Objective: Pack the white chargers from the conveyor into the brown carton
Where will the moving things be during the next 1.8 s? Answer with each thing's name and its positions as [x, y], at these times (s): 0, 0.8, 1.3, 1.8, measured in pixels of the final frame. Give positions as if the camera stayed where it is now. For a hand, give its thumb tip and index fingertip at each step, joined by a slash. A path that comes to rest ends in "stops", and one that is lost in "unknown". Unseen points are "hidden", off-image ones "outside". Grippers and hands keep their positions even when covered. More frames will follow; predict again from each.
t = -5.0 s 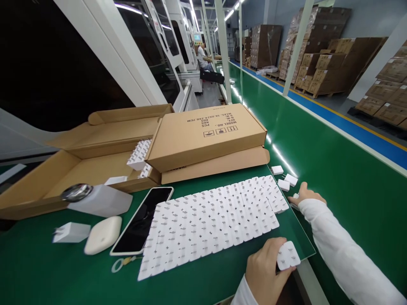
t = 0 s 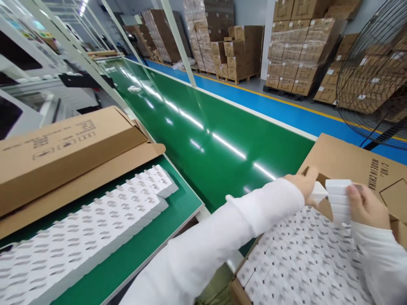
long row of white chargers: hidden hidden [89, 260] [97, 256]
left hand: [317, 209]/[312, 179] [298, 188]/[304, 180] outside outside
right hand: [349, 185]/[346, 187] [326, 194]/[317, 196] [205, 210]/[202, 203] [171, 210]/[165, 198]

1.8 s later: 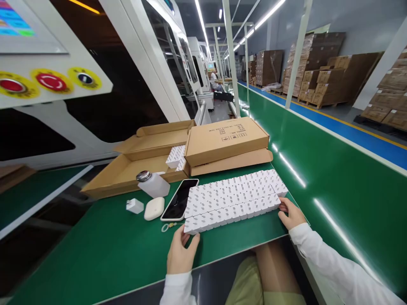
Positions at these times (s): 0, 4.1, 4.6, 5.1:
long row of white chargers: [233, 216] [222, 219] [222, 219] [230, 220]
right hand: [282, 214]/[276, 201] outside outside [364, 272]/[354, 247]

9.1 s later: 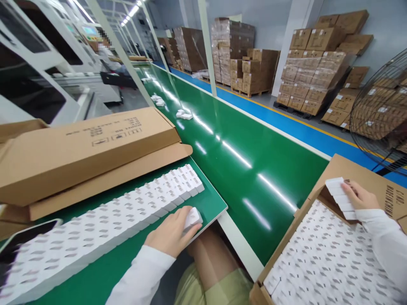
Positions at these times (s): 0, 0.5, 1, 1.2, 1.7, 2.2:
small group of white chargers: [192, 219] [191, 217] [193, 217] [196, 216] [184, 211] [179, 217]
pair of white chargers: hidden hidden hidden [191, 185] [199, 199] [201, 207]
left hand: [196, 221]/[191, 216] [193, 222]/[191, 216] [192, 226]/[191, 216] [195, 230]/[191, 215] [184, 225]/[182, 212] [179, 234]/[177, 202]

